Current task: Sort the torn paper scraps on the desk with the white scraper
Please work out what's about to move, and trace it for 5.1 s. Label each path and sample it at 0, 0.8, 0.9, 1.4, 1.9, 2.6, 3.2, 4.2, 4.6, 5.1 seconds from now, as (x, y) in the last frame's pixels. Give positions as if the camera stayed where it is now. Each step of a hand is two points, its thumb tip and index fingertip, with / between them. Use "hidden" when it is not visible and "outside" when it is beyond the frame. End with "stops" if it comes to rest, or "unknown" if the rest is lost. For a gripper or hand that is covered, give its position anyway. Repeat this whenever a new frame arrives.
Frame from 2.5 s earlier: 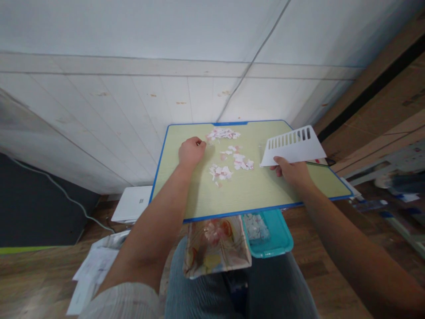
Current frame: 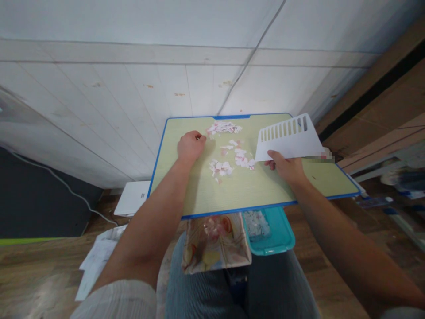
white slotted plastic scraper: (289, 140) (287, 150) (285, 151) (288, 162) (290, 170) (284, 156) (270, 149) (272, 155) stops
small pink-white paper scrap: (252, 164) (249, 175) (249, 175) (253, 190) (264, 207) hidden hidden hidden hidden hidden
right hand: (267, 151)/(271, 159) (264, 161)/(267, 171) (263, 165)/(266, 176) (265, 177)/(274, 191) (270, 183)/(282, 199) (259, 169)/(263, 183) (248, 163)/(252, 173) (249, 167)/(254, 182) (247, 171)/(253, 184) (248, 165)/(255, 183)

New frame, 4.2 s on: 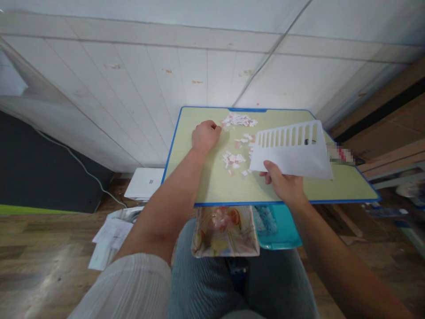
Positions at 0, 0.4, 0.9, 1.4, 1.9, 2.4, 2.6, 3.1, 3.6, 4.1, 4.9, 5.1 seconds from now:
white slotted plastic scraper: (291, 151) (290, 152) (291, 151) (295, 150) (310, 163) (306, 160) (310, 165) (294, 142) (308, 154) (309, 156) (324, 166) (320, 167)
white torn paper scrap: (245, 173) (245, 173) (255, 172) (255, 171) (266, 195) stops
small bunch of white paper scraps: hidden hidden hidden hidden hidden hidden hidden (253, 157) (261, 163) (263, 165) (266, 171) (266, 173)
right hand: (264, 161)/(268, 177) (262, 165)/(266, 178) (263, 159)/(268, 178) (268, 160)/(270, 173) (282, 174)/(289, 189) (278, 170)/(281, 185) (281, 177)/(288, 191) (270, 154)/(275, 171) (280, 163)/(284, 181) (278, 163)/(284, 184) (289, 169)/(288, 183) (288, 174)/(290, 189)

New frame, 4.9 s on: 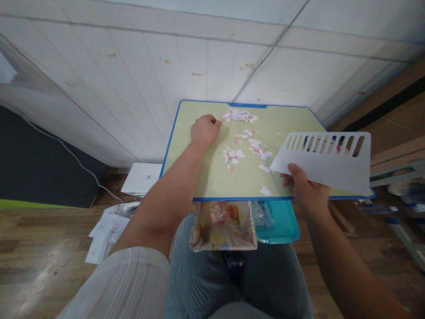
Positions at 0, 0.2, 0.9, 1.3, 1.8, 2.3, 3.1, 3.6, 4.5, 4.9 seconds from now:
white slotted plastic scraper: (323, 162) (319, 163) (329, 154) (324, 152) (327, 164) (327, 167) (318, 155) (311, 156) (304, 155) (313, 155)
small bunch of white paper scraps: (265, 167) (265, 169) (265, 169) (265, 169) (265, 169) (265, 169) (265, 166) (262, 171) (265, 180) (269, 184)
right hand: (288, 165)/(287, 180) (287, 170)/(289, 185) (295, 162)/(297, 175) (291, 160)/(290, 171) (294, 167)/(296, 182) (289, 172)/(291, 185) (286, 162)/(287, 174) (281, 167)/(286, 182) (276, 168)/(284, 183) (287, 169)/(295, 173)

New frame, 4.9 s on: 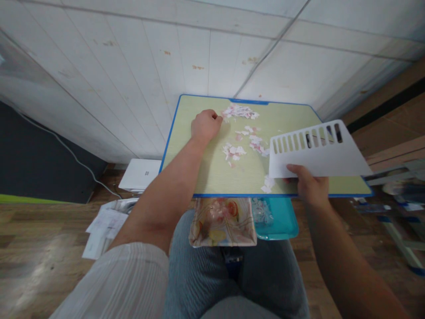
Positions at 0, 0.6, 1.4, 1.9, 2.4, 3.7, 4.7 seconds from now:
white slotted plastic scraper: (314, 152) (319, 152) (306, 156) (305, 157) (307, 155) hidden (292, 151)
small bunch of white paper scraps: (269, 182) (269, 179) (273, 191) (275, 195) hidden hidden hidden
left hand: (217, 119)/(217, 121) (217, 119)/(217, 121) (217, 119)/(218, 121) (217, 119)/(217, 121) (218, 119)/(217, 122) (213, 122)/(214, 127) (192, 144)/(186, 136)

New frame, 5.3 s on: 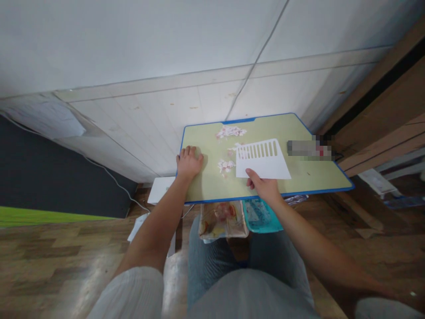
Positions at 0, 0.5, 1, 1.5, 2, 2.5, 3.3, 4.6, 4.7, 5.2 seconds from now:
white slotted plastic scraper: (262, 160) (259, 159) (254, 159) (265, 163) (280, 171) (285, 170) (285, 172) (280, 152) (290, 150) (298, 150)
left hand: (200, 155)/(196, 148) (202, 147)/(196, 141) (202, 147)/(198, 142) (199, 159)/(196, 151) (197, 172)/(194, 164) stops
right hand: (246, 168)/(250, 183) (244, 166)/(246, 180) (241, 167)/(245, 182) (251, 172)/(254, 181) (265, 177)/(268, 191) (270, 177)/(273, 186) (273, 180)/(279, 186) (266, 160)/(270, 162) (272, 155)/(276, 157) (287, 147)/(290, 153)

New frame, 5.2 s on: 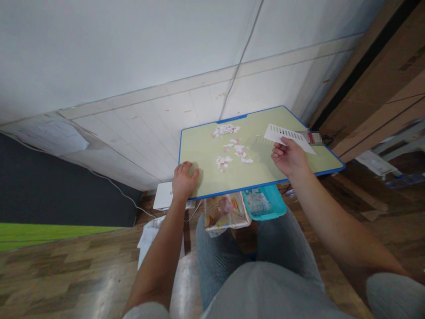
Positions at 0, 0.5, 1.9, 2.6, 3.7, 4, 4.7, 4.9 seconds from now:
white slotted plastic scraper: (288, 138) (289, 136) (283, 148) (291, 149) (290, 154) (269, 145) (278, 141) (279, 141)
white torn paper scrap: (249, 160) (249, 160) (256, 167) (263, 167) hidden hidden hidden hidden
right hand: (277, 136)/(281, 142) (272, 140)/(277, 143) (267, 157)/(273, 165) (275, 158)/(279, 168) (276, 162)/(280, 162) (258, 155)/(261, 160) (265, 152)/(268, 156) (265, 151)/(268, 155)

